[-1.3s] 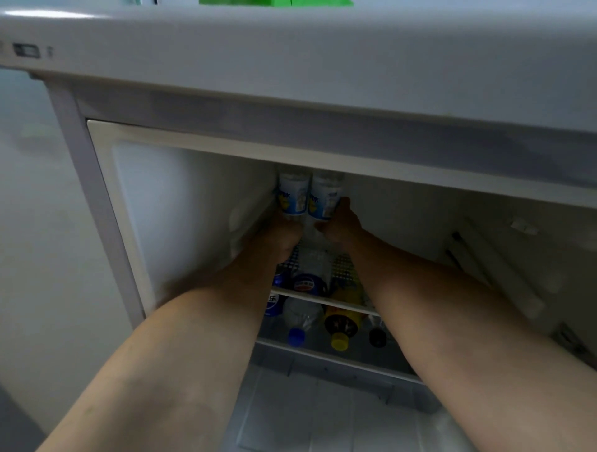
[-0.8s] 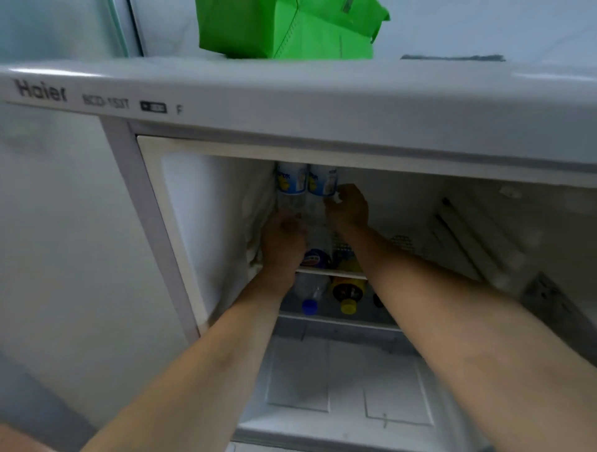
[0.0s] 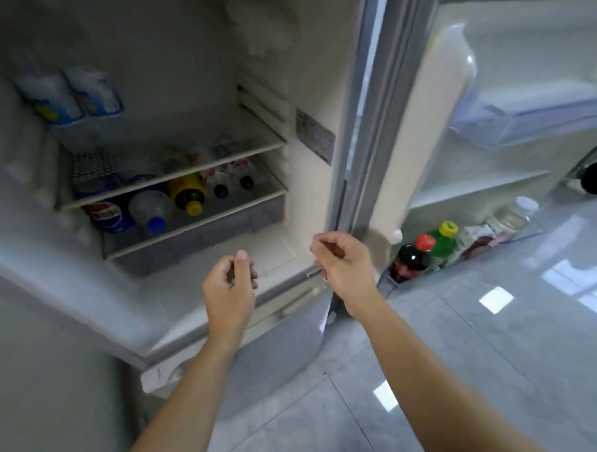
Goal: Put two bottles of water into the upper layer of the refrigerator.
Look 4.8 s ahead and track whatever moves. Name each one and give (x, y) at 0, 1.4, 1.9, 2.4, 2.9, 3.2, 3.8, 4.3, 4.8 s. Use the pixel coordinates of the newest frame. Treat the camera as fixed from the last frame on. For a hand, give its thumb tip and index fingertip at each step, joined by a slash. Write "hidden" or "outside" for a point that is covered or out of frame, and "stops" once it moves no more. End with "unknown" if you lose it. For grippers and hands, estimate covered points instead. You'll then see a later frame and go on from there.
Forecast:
left hand: (239, 253)/(253, 269) (431, 426)/(428, 429) (518, 387)/(513, 388) (495, 353)/(495, 359) (523, 261)/(525, 263) (516, 258)/(515, 263) (499, 174)/(497, 173) (440, 123)/(421, 134) (417, 115)/(404, 120)
right hand: (316, 247)/(313, 244) outside outside outside outside outside (511, 164)/(506, 163) (436, 101)/(428, 90) (427, 105)/(425, 102)

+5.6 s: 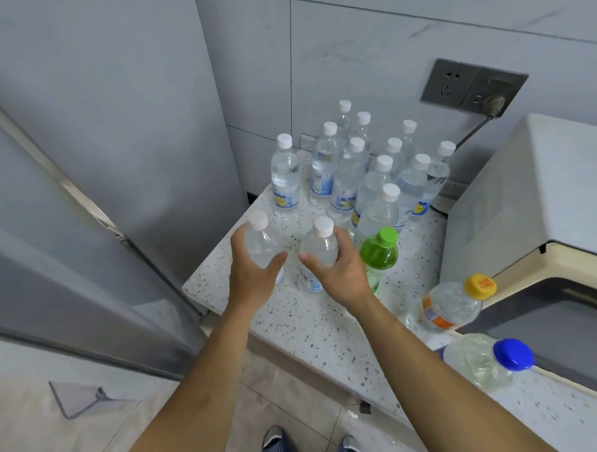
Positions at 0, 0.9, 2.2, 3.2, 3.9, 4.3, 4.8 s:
clear water bottle with white cap and blue-white label: (264, 251) (267, 324) outside outside outside (24, 42) (98, 36)
clear water bottle with white cap and blue-white label: (317, 257) (341, 323) outside (1, 266) (16, 103) (58, 40) (114, 39)
left hand: (285, 251)/(251, 224) (277, 347)/(269, 323) outside outside outside outside (54, 17)/outside
right hand: (299, 254)/(319, 231) (318, 348)/(329, 326) outside outside outside outside/(3, 11) (51, 13)/(77, 9)

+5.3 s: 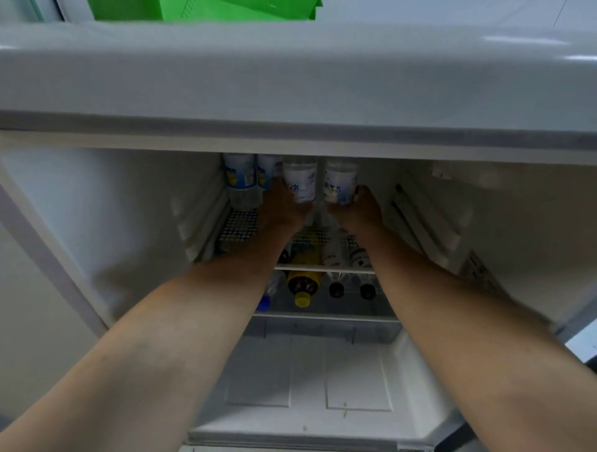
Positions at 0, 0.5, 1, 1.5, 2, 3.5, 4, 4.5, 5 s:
clear water bottle with white cap and blue-white label: (299, 185) (303, 172) (301, 170) (302, 167) (303, 170) (304, 178) (304, 178) (304, 178) hidden
clear water bottle with white cap and blue-white label: (340, 186) (332, 177) (331, 175) (336, 172) (337, 173) (335, 179) (335, 179) (335, 179) hidden
left hand: (314, 201)/(286, 183) (303, 197)/(275, 178) (300, 198)/(286, 187) (299, 207)/(315, 173) (300, 211)/(309, 189) (291, 194)/(287, 185) (285, 210)/(280, 195) (316, 224)/(318, 223) outside
right hand: (323, 202)/(345, 193) (323, 195)/(335, 188) (315, 191)/(352, 173) (323, 187)/(344, 178) (323, 187)/(345, 178) (333, 190)/(354, 177) (330, 193)/(346, 181) (373, 244)/(365, 251) outside

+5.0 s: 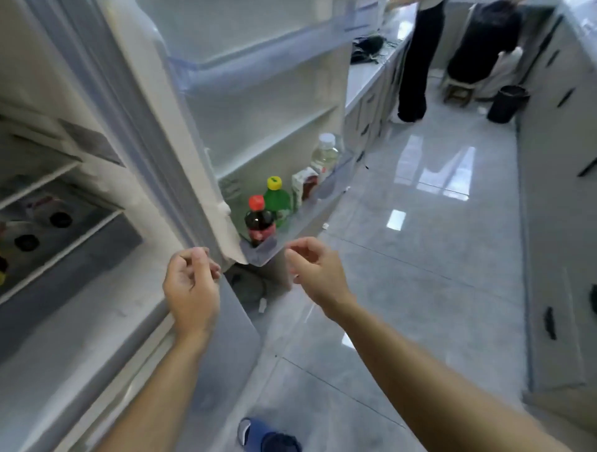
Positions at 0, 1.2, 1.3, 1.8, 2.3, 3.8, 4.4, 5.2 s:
clear water bottle with white cap and blue-white label: hidden hidden hidden hidden hidden (228, 83) (228, 97) (283, 89)
clear water bottle with white cap and blue-white label: hidden hidden hidden hidden hidden (263, 76) (262, 78) (281, 83)
left hand: (196, 248)/(208, 255) (371, 272)/(370, 279) (388, 254)/(388, 261) (376, 251)/(377, 258) (366, 199)/(369, 204) (239, 82)/(226, 88) (222, 90)/(212, 86) (272, 83)/(262, 79)
right hand: (288, 256)/(284, 253) (533, 440)/(532, 445) (547, 409)/(546, 413) (510, 237)/(509, 238) (461, 185)/(462, 187) (248, 55)/(243, 56) (246, 75)/(241, 75) (261, 80)/(264, 79)

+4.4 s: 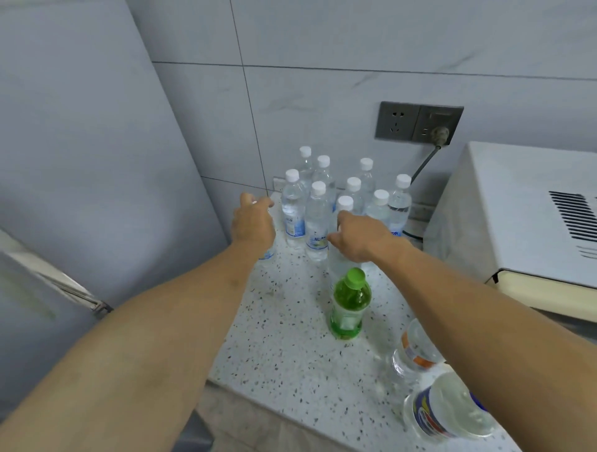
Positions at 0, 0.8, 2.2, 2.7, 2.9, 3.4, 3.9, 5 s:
clear water bottle with white cap and blue-white label: (261, 231) (256, 311) outside outside outside outside outside outside
clear water bottle with white cap and blue-white label: (341, 258) (295, 301) outside outside outside outside outside outside
left hand: (263, 219)/(268, 205) (261, 285)/(247, 265) outside outside outside outside outside outside
right hand: (329, 232)/(341, 225) (285, 263)/(301, 266) outside outside outside outside outside outside

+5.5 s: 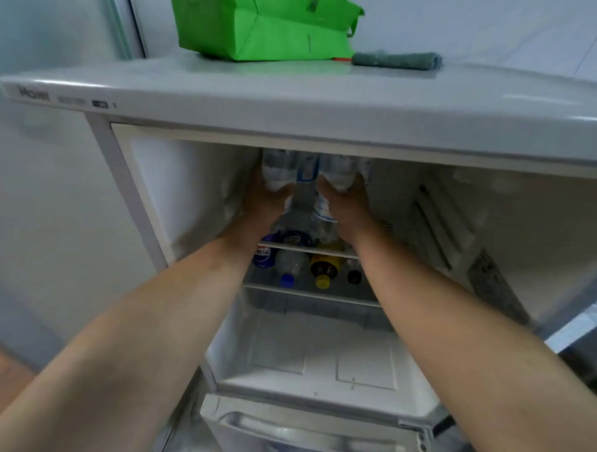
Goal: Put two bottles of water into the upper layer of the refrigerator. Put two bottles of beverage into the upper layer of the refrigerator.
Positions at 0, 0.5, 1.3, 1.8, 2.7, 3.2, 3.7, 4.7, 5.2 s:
clear water bottle with white cap and blue-white label: (278, 182) (272, 174) (274, 173) (272, 169) (269, 176) (269, 176) hidden hidden hidden
clear water bottle with white cap and blue-white label: (334, 191) (388, 180) (390, 170) (389, 173) (386, 179) (386, 179) hidden hidden hidden
left hand: (292, 183)/(274, 167) (287, 174)/(267, 160) (292, 186)/(264, 165) (293, 185)/(256, 165) (298, 206)/(285, 196) (400, 282)/(402, 289) outside outside outside
right hand: (317, 177)/(339, 170) (367, 167)/(406, 166) (368, 179)/(403, 170) (376, 192)/(397, 182) (387, 214)/(390, 206) (441, 329)/(440, 320) outside unknown

